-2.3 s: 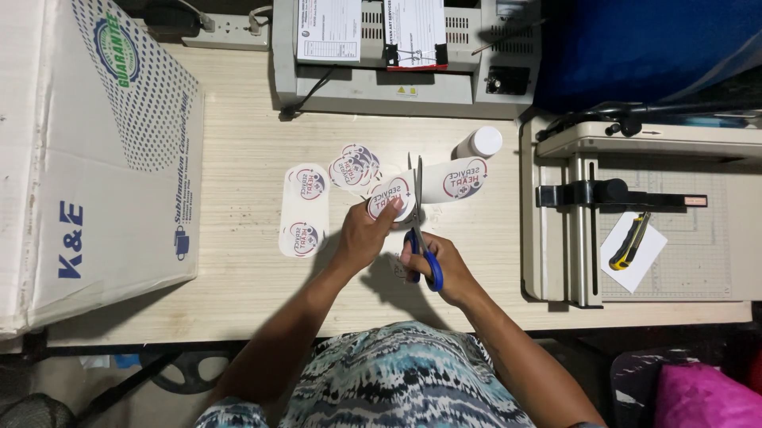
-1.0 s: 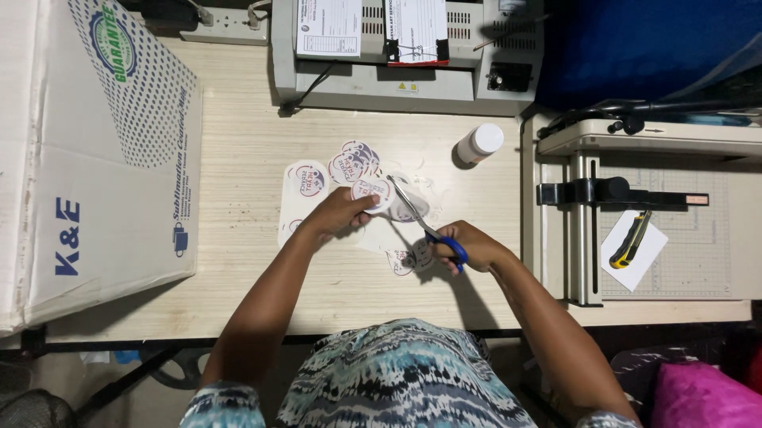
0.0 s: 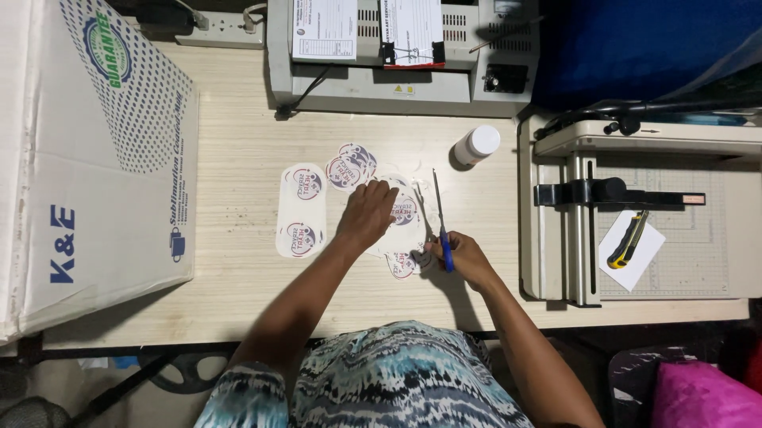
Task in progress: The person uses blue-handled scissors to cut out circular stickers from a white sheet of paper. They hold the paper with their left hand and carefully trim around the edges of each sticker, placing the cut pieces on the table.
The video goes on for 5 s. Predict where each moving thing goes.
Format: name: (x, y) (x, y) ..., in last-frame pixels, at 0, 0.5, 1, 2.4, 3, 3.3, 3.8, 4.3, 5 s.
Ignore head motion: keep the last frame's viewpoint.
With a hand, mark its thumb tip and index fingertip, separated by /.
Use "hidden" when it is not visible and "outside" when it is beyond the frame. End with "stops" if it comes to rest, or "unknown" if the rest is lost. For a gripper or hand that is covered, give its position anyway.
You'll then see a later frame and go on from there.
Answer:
blue-handled scissors: (442, 226) (443, 228) (457, 196) (409, 234) (419, 235) (428, 235) (428, 233) (410, 235) (422, 236)
round printed sticker: (402, 210) (401, 188) (397, 196) (380, 198) (379, 194) (380, 194) (386, 185) (379, 197) (383, 202)
left hand: (394, 221)/(395, 189) (392, 198)/(387, 188) (395, 207)/(396, 200) (389, 194)/(391, 195) (386, 193)/(386, 190) (388, 193)/(389, 192) (385, 195)/(392, 184) (388, 195)/(394, 206) (394, 205)/(393, 219)
right hand: (426, 245)/(435, 249) (424, 246)/(432, 251) (430, 219)/(436, 212) (392, 267)/(396, 268) (413, 266)/(415, 266) (426, 267)/(428, 267) (426, 267)/(427, 265) (397, 268)/(403, 269) (420, 268)/(423, 271)

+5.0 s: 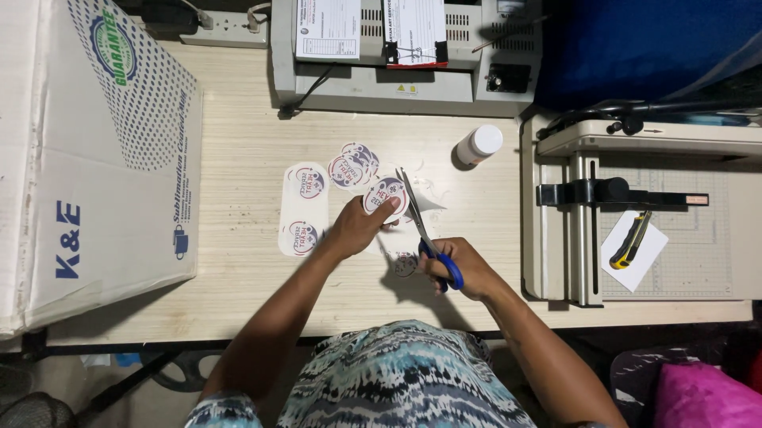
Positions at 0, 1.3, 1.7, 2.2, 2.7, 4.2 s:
blue-handled scissors: (424, 233) (451, 227) (426, 213) (463, 201) (440, 210) (413, 222)
round printed sticker: (386, 199) (350, 178) stops
round printed sticker: (405, 212) (405, 212) (405, 212) (429, 191) (419, 228) (390, 190)
round printed sticker: (406, 263) (406, 263) (406, 263) (434, 251) (461, 272) (449, 132)
left hand: (396, 201)/(395, 216) (401, 256)/(398, 223) (401, 255)/(397, 219) (401, 243)/(395, 212) (423, 216)/(419, 210) (392, 190)/(387, 175)
right hand: (422, 264)/(425, 267) (433, 243)/(438, 242) (419, 233)/(426, 229) (447, 219)/(452, 214) (452, 235)/(452, 228) (397, 252)/(399, 258)

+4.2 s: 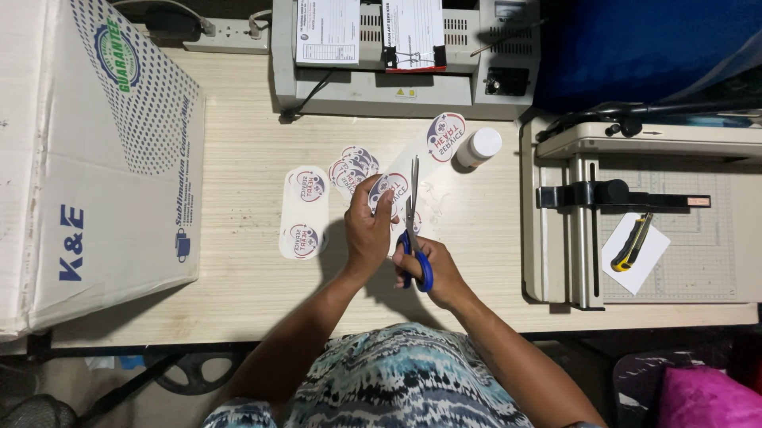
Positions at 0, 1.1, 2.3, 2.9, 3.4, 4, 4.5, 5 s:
blue-handled scissors: (412, 226) (439, 238) (419, 241) (456, 227) (456, 216) (442, 210) (454, 191) (422, 237)
round printed sticker: (388, 195) (386, 200) (375, 216) (349, 192) stops
round printed sticker: (446, 137) (456, 186) (425, 228) (425, 228) (425, 228) (415, 188) (394, 224) (381, 197)
left hand: (390, 195)/(385, 179) (392, 198)/(390, 184) (380, 219)/(377, 216) (392, 221)/(387, 199) (413, 236)/(414, 210) (404, 205)/(400, 213) (391, 228)/(392, 219) (383, 199)/(376, 175)
right hand: (396, 256)/(398, 262) (444, 272)/(445, 271) (425, 263)/(427, 266) (439, 243)/(448, 250) (438, 235)/(447, 231) (417, 233)/(425, 226) (438, 220)/(445, 213) (407, 263)/(410, 258)

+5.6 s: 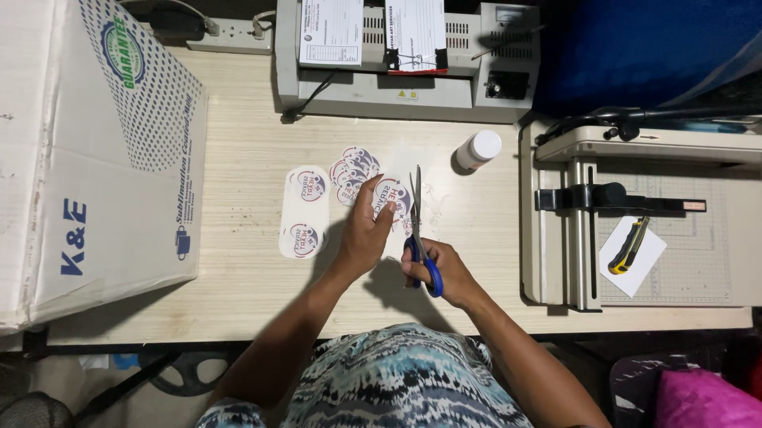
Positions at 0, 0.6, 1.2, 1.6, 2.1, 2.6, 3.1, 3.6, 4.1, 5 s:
blue-handled scissors: (418, 234) (430, 235) (432, 233) (434, 234) (443, 243) (428, 247) (448, 233) (440, 214) (431, 208) (439, 205)
round printed sticker: (391, 199) (388, 197) (398, 207) (398, 208) (389, 216) (381, 213) (344, 186) stops
left hand: (393, 204)/(385, 178) (394, 203)/(395, 172) (400, 214)/(401, 164) (399, 215)/(399, 162) (390, 225)/(399, 173) (376, 211)/(374, 197) (340, 186)/(331, 169) (405, 254)/(402, 221) (402, 254)/(399, 220) (417, 238)/(413, 205)
right hand: (403, 266)/(406, 264) (425, 265)/(432, 269) (426, 266)/(432, 266) (432, 266)/(436, 268) (450, 274)/(454, 274) (430, 266)/(436, 271) (434, 248)/(439, 259) (431, 233)/(437, 229) (427, 228)/(432, 219) (430, 225)/(430, 216)

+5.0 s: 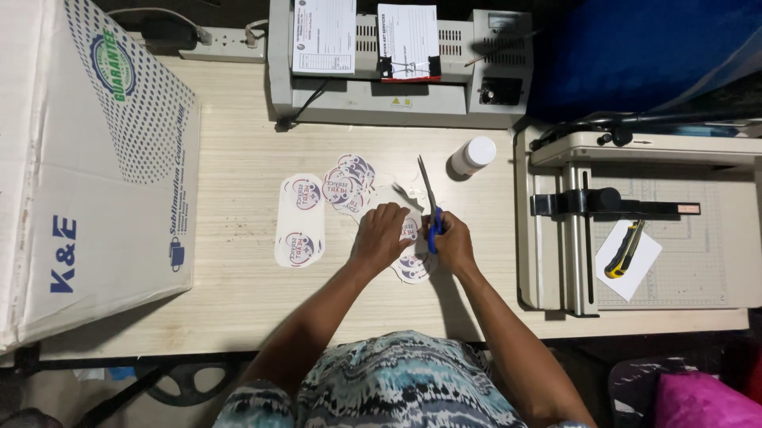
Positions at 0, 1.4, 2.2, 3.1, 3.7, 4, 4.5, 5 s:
blue-handled scissors: (433, 209) (449, 196) (406, 240) (415, 242) (426, 238) (433, 238) (444, 240) (409, 249)
larger round printed sticker: (406, 231) (400, 224) (380, 191) (382, 188) (395, 200) (392, 200) (390, 197) (379, 190)
left hand: (411, 244)/(407, 211) (405, 235)/(400, 241) (389, 199)/(393, 207) (389, 199)/(391, 201) (404, 214)/(403, 224) (397, 213)/(397, 221) (392, 216)/(381, 218) (392, 198)/(400, 203)
right hand: (424, 229)/(425, 221) (426, 223)/(436, 219) (385, 275)/(388, 268) (406, 275)/(407, 279) (411, 270)/(417, 274) (426, 272)/(432, 275) (441, 275)/(451, 279) (395, 284)/(396, 286)

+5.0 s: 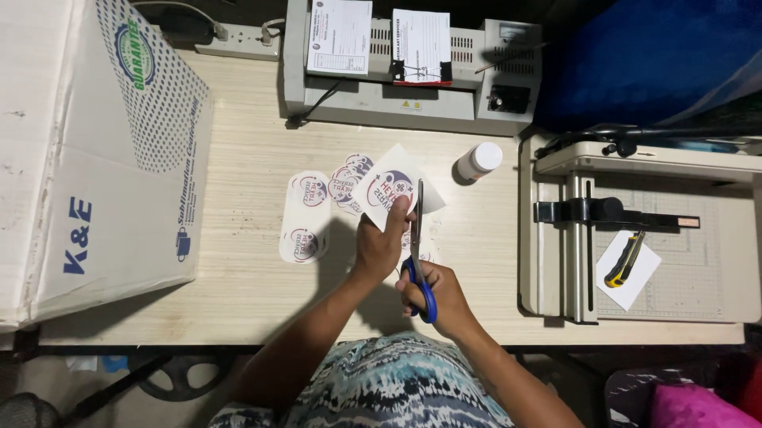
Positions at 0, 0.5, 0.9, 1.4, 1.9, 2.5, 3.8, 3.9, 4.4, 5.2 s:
blue-handled scissors: (417, 252) (429, 237) (434, 237) (449, 244) (420, 253) (429, 243) (420, 252) (420, 252) (428, 241) (453, 247)
larger round printed sticker: (391, 193) (407, 199) (405, 196) (401, 195) (394, 193) (402, 200) (394, 197) (392, 198) (402, 204) (396, 202)
left hand: (404, 200)/(411, 206) (415, 208)/(418, 224) (412, 205)/(415, 216) (407, 208)/(403, 227) (403, 197)/(411, 205) (415, 205)/(418, 217) (400, 202)/(409, 202) (402, 204)/(409, 202) (411, 211)/(417, 212) (405, 213)/(406, 220)
right hand: (402, 286)/(402, 288) (411, 266)/(413, 271) (424, 270)/(427, 274) (445, 277)/(453, 281) (407, 285)/(408, 288) (413, 274)/(417, 280) (403, 285)/(408, 290) (404, 285)/(407, 289) (412, 273)/(415, 277) (452, 282)/(462, 286)

